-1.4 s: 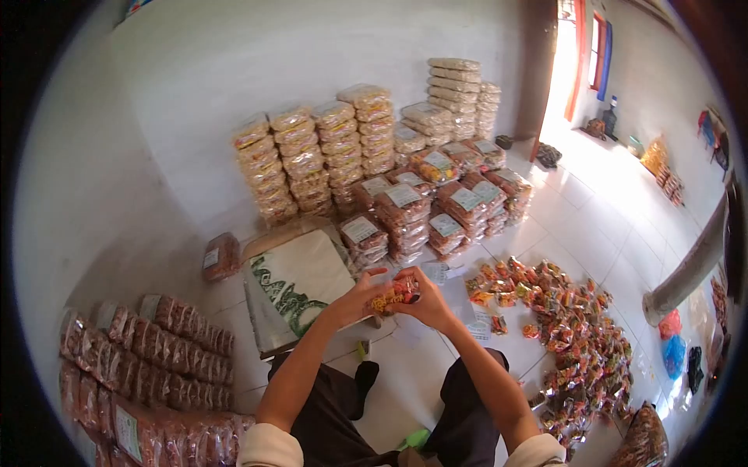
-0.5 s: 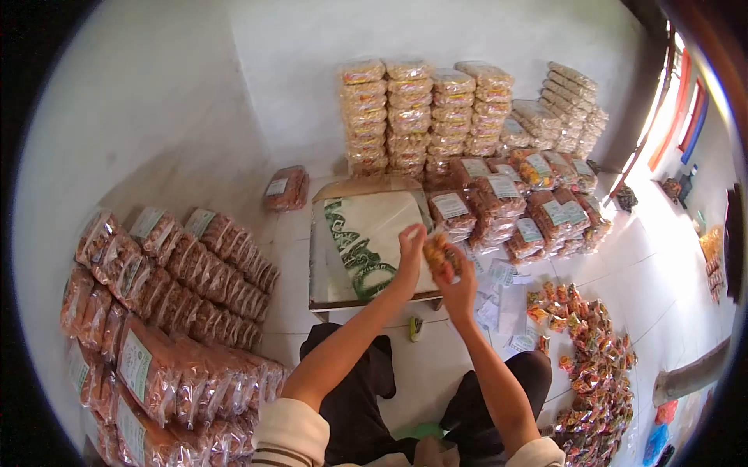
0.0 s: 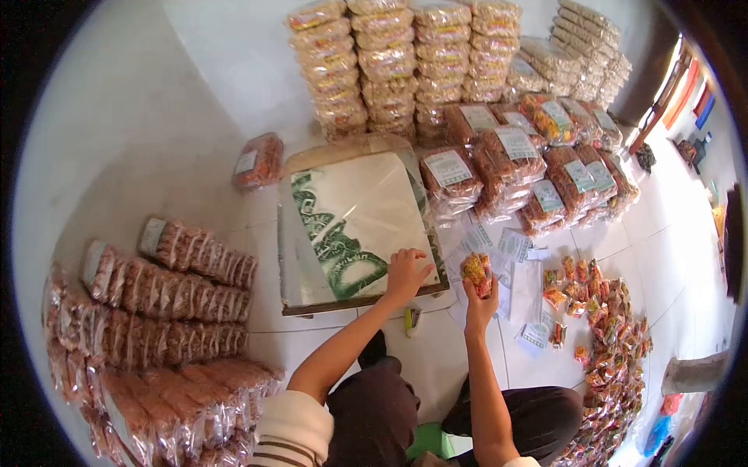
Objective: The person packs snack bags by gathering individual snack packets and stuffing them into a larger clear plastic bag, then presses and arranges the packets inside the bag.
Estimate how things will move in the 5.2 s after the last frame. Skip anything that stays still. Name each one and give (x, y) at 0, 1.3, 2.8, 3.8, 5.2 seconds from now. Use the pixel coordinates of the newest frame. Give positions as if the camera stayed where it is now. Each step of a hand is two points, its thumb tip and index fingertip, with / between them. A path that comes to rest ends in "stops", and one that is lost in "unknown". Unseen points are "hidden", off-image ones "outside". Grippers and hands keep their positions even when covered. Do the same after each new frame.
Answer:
large clear plastic bag: (386, 228) (400, 248) (381, 254) (389, 252) (386, 249)
bunch of red and yellow snack packets: (477, 273) (399, 230) (386, 221) (378, 227) (383, 216)
left hand: (431, 267)/(422, 256) (397, 277)/(401, 278) (362, 276)/(341, 263) (358, 233)/(353, 228) (370, 240)/(365, 224)
right hand: (467, 279)/(487, 270) (398, 235)/(396, 229) (371, 229)/(389, 212) (367, 235)/(384, 216) (381, 257)/(392, 231)

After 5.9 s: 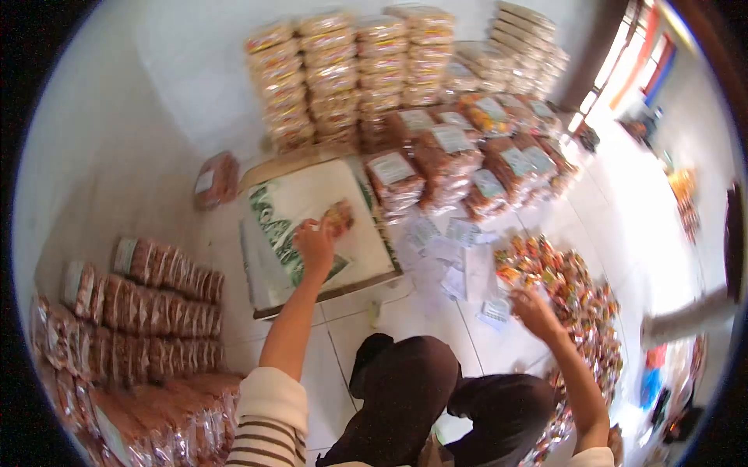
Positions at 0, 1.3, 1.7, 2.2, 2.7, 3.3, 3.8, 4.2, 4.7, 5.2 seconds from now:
bunch of orange snack packets: hidden (546, 313) (574, 280) (511, 273) (438, 263) (439, 290) (440, 259) (395, 263) (363, 258) (413, 304)
left hand: (330, 232)/(329, 222) (541, 310)/(535, 292) (567, 281)/(566, 260) (501, 290)/(519, 249) (424, 229)/(442, 232) (438, 335)/(434, 244) (419, 273)/(393, 220) (382, 231)/(386, 228) (325, 232)/(339, 233) (358, 327)/(357, 316)
right hand: (517, 310)/(516, 306) (544, 319)/(552, 315) (578, 289)/(585, 281) (519, 271)/(508, 258) (434, 292)/(449, 247) (444, 320)/(440, 252) (431, 274)/(449, 235) (384, 277)/(405, 244) (361, 275)/(376, 238) (407, 306)/(422, 298)

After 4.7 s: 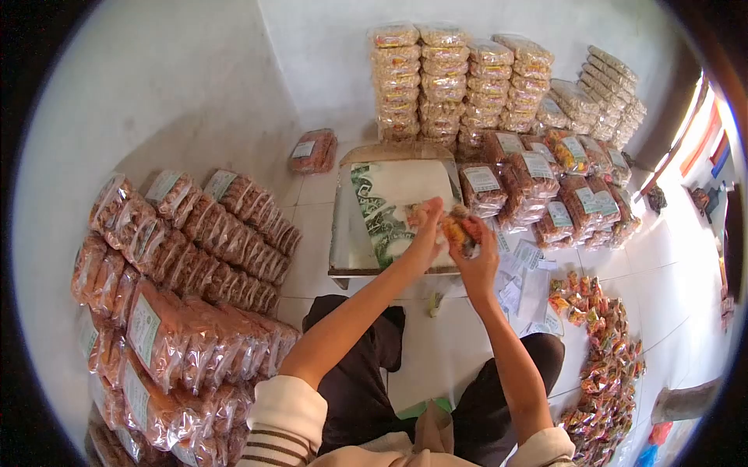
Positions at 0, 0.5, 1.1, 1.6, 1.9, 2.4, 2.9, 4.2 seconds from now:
large clear plastic bag: (409, 230) (409, 230) (424, 250) (425, 247) (425, 247) (427, 249) (425, 241) (418, 239)
bunch of orange snack packets: (459, 231) (478, 294) (463, 292) (449, 303) (455, 295) (450, 288) (420, 248) (403, 231)
left hand: (439, 201)/(443, 209) (422, 306)/(425, 294) (438, 291)/(425, 290) (442, 278)/(438, 277) (440, 281)/(436, 281) (440, 280)/(436, 279) (421, 262)/(404, 253) (389, 224)/(399, 230)
right hand: (453, 245)/(474, 217) (473, 294)/(487, 292) (456, 293)/(474, 286) (445, 302)/(460, 299) (449, 296)/(468, 291) (450, 281)/(445, 280) (428, 241)/(419, 243) (407, 224)/(410, 222)

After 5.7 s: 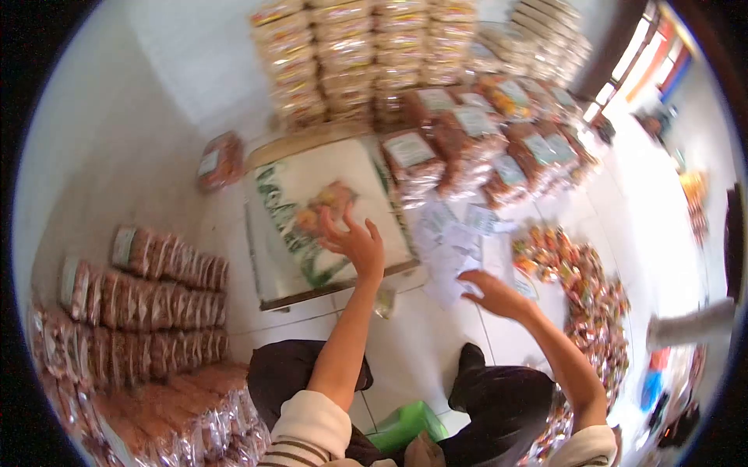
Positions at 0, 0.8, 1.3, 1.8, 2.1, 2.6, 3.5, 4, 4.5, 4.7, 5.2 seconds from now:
large clear plastic bag: (333, 228) (334, 232) (334, 232) (334, 232) (334, 232) (334, 232) (334, 232) (334, 232) (341, 243) (340, 245) (339, 235)
bunch of green and brown snack packets: hidden (550, 395) (534, 380) (597, 356) (605, 336) (478, 307) (364, 291) (452, 272) (422, 278) (391, 306) (357, 272)
left hand: (361, 222)/(346, 211) (554, 374)/(557, 366) (528, 379)/(525, 358) (581, 351)/(586, 333) (589, 328)/(593, 313) (439, 257)/(505, 263) (349, 247)/(351, 244) (396, 310)/(377, 298) (373, 291)/(367, 291) (365, 286)/(360, 286) (339, 274)/(330, 268)
right hand: (463, 297)/(459, 280) (564, 406)/(564, 401) (535, 383)/(537, 389) (596, 363)/(598, 354) (606, 338)/(627, 325) (446, 331)/(498, 282) (358, 301)/(367, 265) (454, 273)/(462, 272) (423, 281)/(433, 277) (387, 308)/(405, 295) (349, 272)/(361, 266)

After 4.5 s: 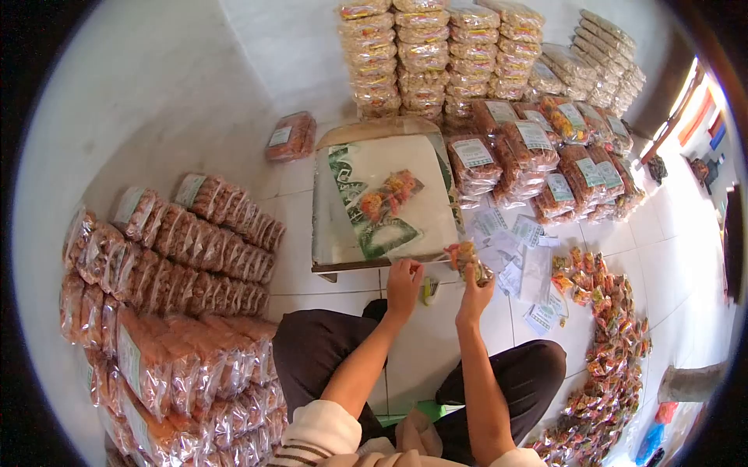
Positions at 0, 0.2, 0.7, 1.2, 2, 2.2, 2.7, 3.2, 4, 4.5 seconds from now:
bunch of orange snack packets: (375, 204) (375, 204) (375, 204) (375, 206) (369, 205) (380, 199) (371, 194) (369, 191) (373, 196) (368, 187)
bunch of green and brown snack packets: (469, 262) (437, 281) (412, 248) (406, 241) (388, 232) (387, 224) (380, 220) (374, 214) stops
left hand: (423, 268)/(418, 267) (418, 259)/(413, 259) (397, 244)/(389, 238) (378, 211)/(358, 223) (348, 204)/(341, 205) (376, 199)/(379, 204) (380, 206)/(367, 202) (384, 211)/(363, 202) (385, 220)/(371, 207) (375, 210)/(364, 209)
right hand: (470, 265)/(478, 265) (433, 284)/(451, 275) (404, 247)/(415, 245) (405, 249)/(423, 234) (392, 242)/(402, 235) (391, 232)/(397, 227) (382, 243)/(391, 216) (389, 226)/(389, 205) (396, 214)/(405, 201) (390, 241)/(392, 218)

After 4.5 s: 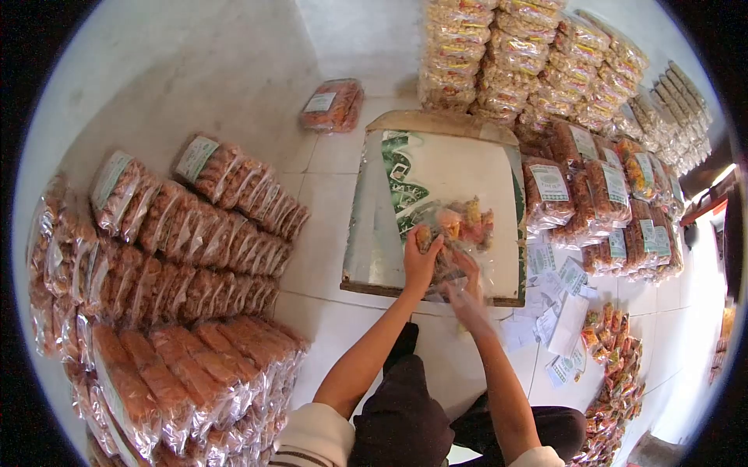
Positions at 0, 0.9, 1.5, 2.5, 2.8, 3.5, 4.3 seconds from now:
large clear plastic bag: (458, 251) (452, 243) (459, 242) (459, 237) (459, 236) (470, 236) (465, 231)
bunch of orange snack packets: (449, 221) (449, 221) (451, 207) (442, 209) (445, 207) (449, 203) (452, 199)
bunch of green and brown snack packets: (432, 245) (427, 235) (445, 243) (439, 235) (447, 240) (459, 245) (453, 237)
left hand: (439, 235)/(422, 227) (445, 249)/(413, 223) (447, 222)/(434, 196) (433, 216)/(427, 202) (437, 216)/(435, 199) (480, 217)/(487, 196) (453, 203)/(439, 184)
right hand: (451, 280)/(460, 253) (439, 250)/(446, 225) (450, 234)/(457, 213) (442, 224)/(454, 211) (453, 241)/(466, 224) (481, 230)/(494, 224) (456, 221)/(468, 225)

